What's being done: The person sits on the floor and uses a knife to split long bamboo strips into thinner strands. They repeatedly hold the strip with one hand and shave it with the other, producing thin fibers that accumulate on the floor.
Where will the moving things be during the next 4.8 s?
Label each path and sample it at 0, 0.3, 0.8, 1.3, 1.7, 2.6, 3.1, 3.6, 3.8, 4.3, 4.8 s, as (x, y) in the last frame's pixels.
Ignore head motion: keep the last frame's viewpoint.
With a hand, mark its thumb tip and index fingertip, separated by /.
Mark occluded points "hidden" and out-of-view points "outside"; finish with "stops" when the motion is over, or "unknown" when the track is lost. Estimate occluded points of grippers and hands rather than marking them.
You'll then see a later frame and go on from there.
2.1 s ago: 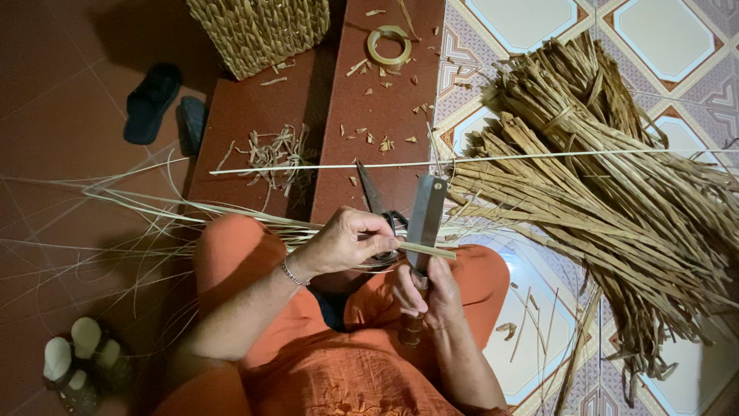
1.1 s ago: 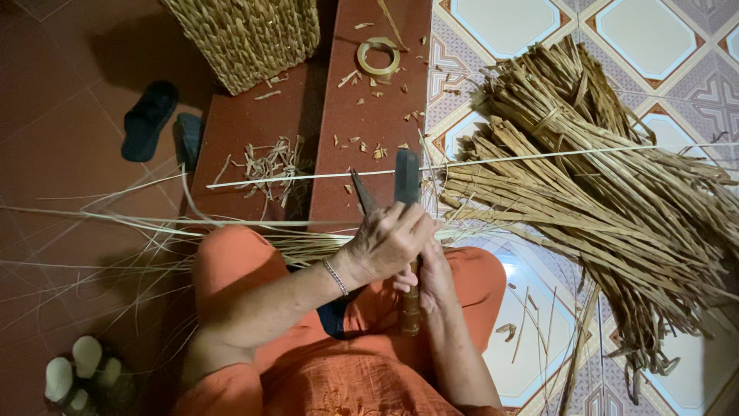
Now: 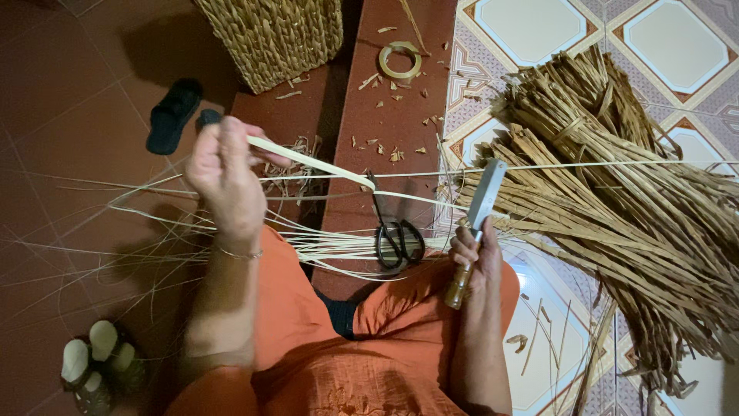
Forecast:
wooden-handled knife: (477, 228) (501, 229) (423, 224) (388, 239) (402, 225) (478, 220) (548, 229) (435, 220) (406, 219) (401, 208) (458, 209)
long pale bamboo strip: (358, 180) (353, 166) (432, 164) (482, 177) (442, 208) (337, 151) (329, 137) (388, 131) (407, 129) (451, 176) (363, 147)
left hand: (231, 125)/(256, 138) (143, 86)/(180, 100) (390, 122)/(408, 130) (478, 159)/(482, 154) (434, 217)/(433, 196) (269, 105)/(287, 118) (162, 72)/(189, 86) (309, 79)/(337, 94) (359, 86)/(380, 91) (429, 187)/(430, 176) (352, 125)/(361, 133)
right hand: (491, 217)/(475, 220) (519, 221)/(500, 230) (439, 211)/(413, 226) (397, 229)/(387, 240) (411, 213)/(396, 219) (494, 208)/(473, 214) (564, 221)/(542, 219) (448, 209)/(427, 202) (420, 205)/(399, 208) (409, 195)/(398, 200) (472, 192)/(453, 202)

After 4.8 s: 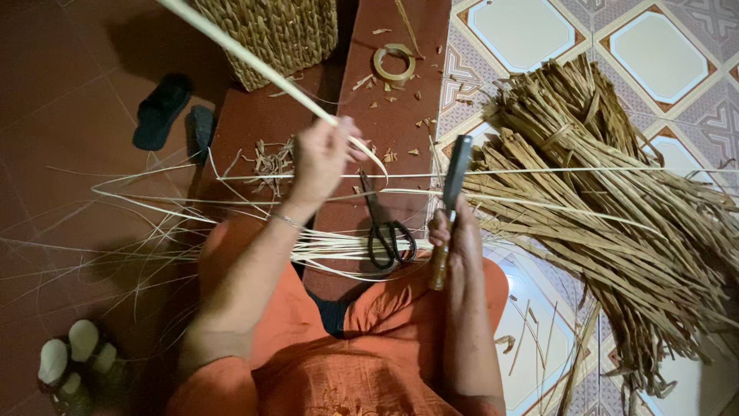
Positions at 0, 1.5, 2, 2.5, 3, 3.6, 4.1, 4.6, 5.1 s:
wooden-handled knife: (449, 208) (387, 218) (385, 210) (423, 209) (454, 208) (370, 216) (362, 210) (406, 207) (386, 213)
long pale bamboo strip: (358, 144) (399, 118) (429, 175) (357, 145) (308, 133) (339, 140) (335, 129) (280, 93) (357, 112)
left hand: (348, 122)/(356, 131) (365, 82)/(387, 96) (422, 187)/(419, 169) (361, 127)/(360, 138) (250, 80)/(270, 97) (325, 109)/(332, 126) (316, 98)/(326, 116) (250, 50)/(268, 72) (371, 112)/(370, 131)
right hand: (463, 191)/(444, 201) (397, 203)/(384, 213) (391, 194)/(382, 206) (434, 194)/(414, 197) (467, 191)/(451, 203) (381, 198)/(364, 217) (364, 205)/(356, 192) (416, 214)/(399, 222) (397, 214)/(376, 203)

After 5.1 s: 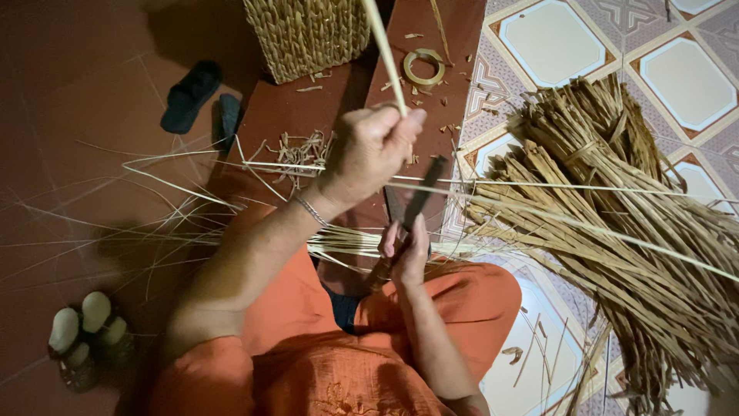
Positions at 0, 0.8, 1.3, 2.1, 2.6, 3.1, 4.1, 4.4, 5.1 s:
wooden-handled knife: (412, 215) (384, 237) (404, 207) (475, 210) (379, 220) (395, 216) (387, 217) (395, 198) (404, 187)
long pale bamboo strip: (404, 116) (493, 136) (433, 178) (332, 118) (407, 119) (424, 170) (409, 134) (444, 166) (486, 222)
left hand: (419, 117)/(414, 134) (502, 150)/(485, 153) (423, 185)/(420, 172) (292, 67)/(311, 88) (422, 117)/(416, 136) (411, 173)/(409, 174) (422, 141)/(413, 146) (446, 160)/(450, 143) (473, 218)/(480, 222)
right hand: (423, 217)/(402, 204) (397, 204)/(384, 212) (409, 194)/(400, 212) (491, 195)/(466, 194) (387, 206)/(371, 209) (397, 204)/(390, 212) (394, 197)/(382, 208) (399, 195)/(392, 198) (406, 201)/(391, 198)

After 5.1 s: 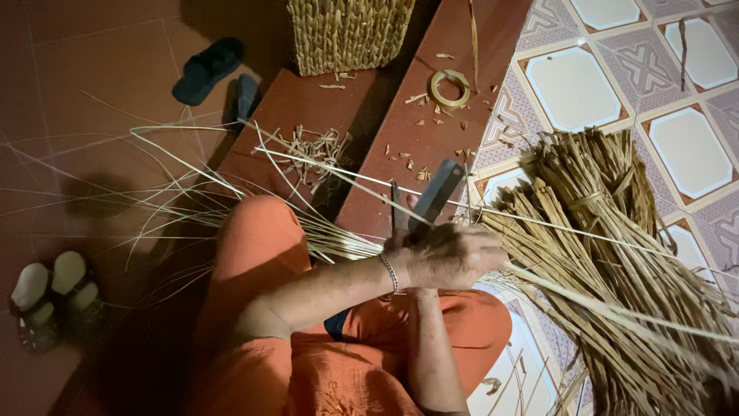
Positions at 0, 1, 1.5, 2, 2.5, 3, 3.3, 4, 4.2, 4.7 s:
wooden-handled knife: (423, 214) (356, 226) (396, 257) (461, 259) (519, 252) (545, 253) (551, 259) (502, 251) (470, 224) (489, 181)
long pale bamboo strip: (502, 266) (496, 298) (383, 179) (278, 137) (393, 160) (449, 169) (442, 166) (318, 149) (357, 180) (394, 151)
thin split bamboo strand: hidden hidden (377, 182) (269, 140) (377, 147) stops
left hand: (490, 260)/(496, 264) (573, 385)/(589, 387) (388, 187)/(392, 186) (247, 128)/(250, 132) (389, 183)/(390, 181) (471, 207)/(476, 199) (503, 191)/(498, 195) (299, 139)/(300, 138) (365, 175)/(370, 155) (398, 151)/(395, 152)
right hand: (422, 228)/(407, 222) (364, 225)/(357, 212) (402, 247)/(392, 249) (472, 258)/(450, 244) (543, 251)/(516, 244) (565, 255)/(555, 249) (565, 264)/(551, 236) (524, 249)/(496, 229) (489, 218)/(457, 202) (499, 175)/(476, 158)

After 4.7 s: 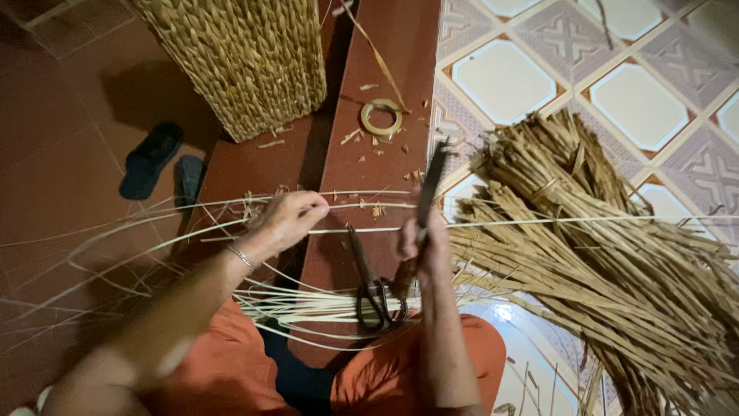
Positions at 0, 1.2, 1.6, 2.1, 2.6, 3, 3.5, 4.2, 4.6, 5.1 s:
wooden-handled knife: (424, 216) (513, 257) (427, 240) (438, 233) (490, 247) (485, 214) (497, 230) (334, 272) (359, 253) (349, 263)
long pale bamboo strip: (326, 208) (316, 190) (346, 214) (322, 196) (291, 161) (214, 140) (252, 137) (305, 151) (304, 155) (305, 163)
left hand: (327, 209)/(326, 210) (312, 191)/(309, 192) (340, 215)/(339, 223) (318, 199)/(321, 204) (285, 169)/(289, 182) (162, 106)/(185, 118) (246, 129)/(255, 134) (296, 158)/(305, 169) (292, 164)/(307, 177) (292, 168)/(307, 185)
right hand: (431, 208)/(405, 196) (523, 265)/(485, 216) (435, 251)/(427, 207) (448, 231)/(427, 219) (503, 230)/(485, 230) (488, 224)/(484, 214) (509, 226)/(503, 225) (344, 249)/(308, 259) (376, 236)/(341, 238) (365, 246)/(321, 244)

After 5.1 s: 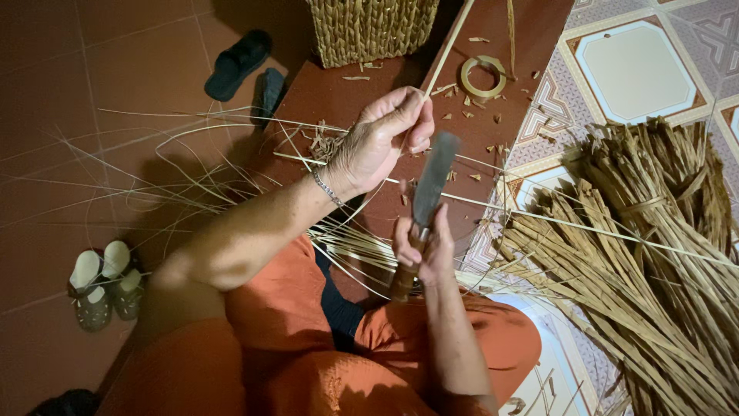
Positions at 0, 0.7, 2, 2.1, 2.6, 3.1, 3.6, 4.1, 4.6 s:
wooden-handled knife: (424, 215) (404, 229) (579, 250) (610, 269) (632, 291) (590, 263) (467, 228) (471, 230) (470, 234)
long pale bamboo strip: (425, 97) (428, 109) (439, 137) (425, 144) (387, 158) (377, 155) (360, 198) (366, 200) (369, 202)
left hand: (415, 97)/(423, 120) (419, 109)/(426, 132) (429, 139)/(428, 144) (421, 139)/(419, 144) (391, 157)/(381, 153) (386, 154)/(381, 149) (452, 194)/(451, 192) (451, 204)/(447, 201) (450, 208)/(448, 208)
right hand: (446, 204)/(401, 188) (422, 207)/(391, 213) (607, 250)/(575, 212) (635, 278)/(610, 228) (656, 302)/(640, 252) (608, 272)/(583, 240) (487, 225)/(451, 227) (491, 237)/(461, 213) (493, 239)/(453, 215)

